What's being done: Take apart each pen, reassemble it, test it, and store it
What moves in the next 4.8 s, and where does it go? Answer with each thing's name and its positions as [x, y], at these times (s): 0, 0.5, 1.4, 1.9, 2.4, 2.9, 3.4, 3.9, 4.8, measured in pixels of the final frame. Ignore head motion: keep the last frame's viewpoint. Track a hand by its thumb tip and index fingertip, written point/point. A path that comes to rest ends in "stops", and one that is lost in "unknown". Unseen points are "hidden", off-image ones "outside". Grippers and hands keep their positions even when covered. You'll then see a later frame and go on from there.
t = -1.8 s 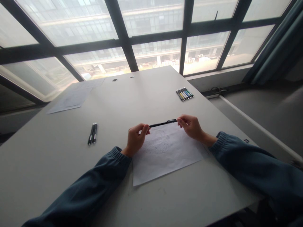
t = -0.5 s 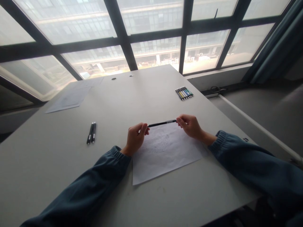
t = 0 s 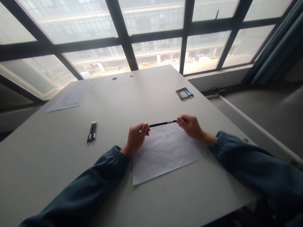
left hand: [148, 124]/[149, 133] [148, 124]/[149, 134] [148, 124]/[148, 137] [148, 124]/[147, 138] [148, 124]/[149, 136] [146, 124]/[151, 129] [151, 127]/[152, 124] [151, 127]/[151, 127] [150, 129]/[150, 132]
right hand: [177, 118]/[179, 125] [178, 118]/[179, 126] [178, 118]/[180, 126] [178, 119]/[180, 127] [176, 120]/[178, 125] [174, 123]/[173, 123] stops

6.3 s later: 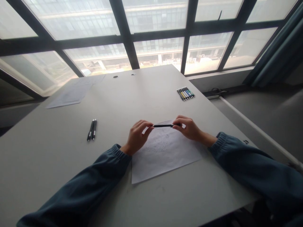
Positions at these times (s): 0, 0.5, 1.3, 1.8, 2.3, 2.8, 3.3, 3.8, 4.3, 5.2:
black pen barrel: [168, 125] [168, 127] [168, 125] [168, 126] [167, 128] [167, 125] [171, 119] [170, 123] [169, 125] [182, 112]
thin ink refill: hidden hidden hidden hidden hidden hidden [157, 119] [157, 127] [159, 124] [164, 119]
small silver pen tip cone: [153, 126] [152, 129] [153, 126] [153, 128] [151, 131] [146, 127] [153, 129] stops
left hand: [153, 128]/[153, 127] [152, 129]/[150, 136] [153, 128]/[153, 125] [153, 129]/[153, 127] [152, 128]/[153, 127] [147, 123]/[147, 121] [154, 128]/[155, 128] [156, 132]/[156, 126] [157, 131]/[157, 130] [151, 125]/[152, 126]
right hand: [173, 127]/[173, 126] [173, 128]/[173, 127] [173, 126]/[174, 126] [173, 127]/[173, 127] [172, 129]/[172, 129] [173, 125]/[173, 126] [176, 120]/[176, 120] [175, 122]/[174, 122] [174, 125]/[174, 124] [186, 111]/[186, 112]

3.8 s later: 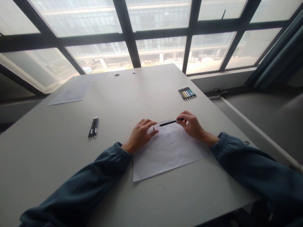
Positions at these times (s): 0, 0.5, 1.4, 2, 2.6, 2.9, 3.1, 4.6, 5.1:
black pen barrel: [172, 122] [171, 125] [184, 112] [179, 117] [171, 115] [168, 120] stops
thin ink refill: [158, 126] [161, 123] [165, 118] [162, 124] [167, 131] [168, 133] [168, 133] [172, 131] [172, 131]
left hand: [158, 131]/[158, 125] [158, 130]/[158, 129] [153, 124]/[153, 125] [158, 129]/[159, 130] [162, 136]/[163, 137] [163, 138]/[163, 138] [163, 137]/[163, 138] [156, 127]/[157, 127] [156, 127]/[158, 125]
right hand: [177, 121]/[176, 121] [176, 124]/[175, 123] [188, 111]/[188, 111] [184, 115]/[184, 115] [175, 114]/[175, 112] [170, 119]/[171, 119] [171, 121]/[172, 121] [180, 119]/[180, 123] [184, 114]/[182, 119]

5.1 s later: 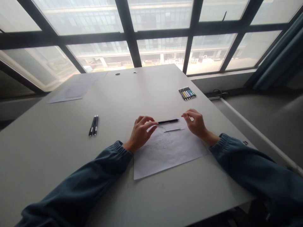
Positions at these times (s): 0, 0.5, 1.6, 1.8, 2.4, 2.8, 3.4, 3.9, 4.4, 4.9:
thin ink refill: [172, 131] [172, 131] [170, 131] [169, 129] [169, 128] [168, 129] [166, 127] [167, 121] [168, 121] [165, 124]
left hand: [157, 127]/[158, 124] [157, 128]/[158, 127] [159, 131]/[159, 132] [159, 130]/[159, 131] [159, 129]/[158, 130] [160, 129]/[159, 131] [160, 128]/[160, 127] [154, 123]/[150, 126] [156, 126]/[155, 125] [157, 125]/[157, 123]
right hand: [184, 114]/[182, 118] [179, 120]/[179, 123] [178, 129]/[178, 132] [176, 128]/[177, 131] [176, 128]/[177, 130] [174, 128]/[175, 130] [169, 127]/[170, 129] [173, 122]/[173, 125] [174, 122]/[173, 125] [172, 125]/[171, 127]

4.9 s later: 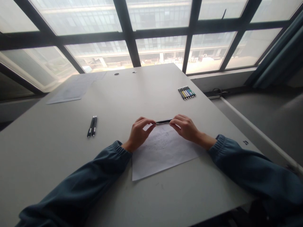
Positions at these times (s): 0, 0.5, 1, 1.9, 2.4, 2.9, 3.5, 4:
black pen barrel: [166, 120] [166, 120] [166, 120] [166, 121] [167, 118] [186, 116] [185, 118] [182, 120]
left hand: [156, 125]/[156, 124] [157, 127]/[158, 125] [159, 129]/[160, 127] [158, 129]/[159, 129] [158, 129]/[158, 129] [155, 125]/[155, 126] stops
right hand: [171, 125]/[171, 126] [170, 126]/[170, 128] [170, 127]/[169, 129] [170, 119]/[167, 119] [171, 118]/[171, 119] [189, 116]/[189, 116] [189, 117]/[189, 118] [186, 120]/[185, 121]

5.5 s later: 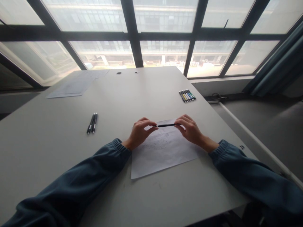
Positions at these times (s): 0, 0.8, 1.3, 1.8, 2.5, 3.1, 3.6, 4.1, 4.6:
left hand: [158, 128]/[157, 126] [158, 127]/[157, 126] [157, 126]/[159, 122] [157, 126]/[157, 125] [158, 128]/[159, 126] [159, 129]/[158, 124] [155, 125]/[152, 133] [158, 127]/[157, 127] [157, 127]/[156, 124]

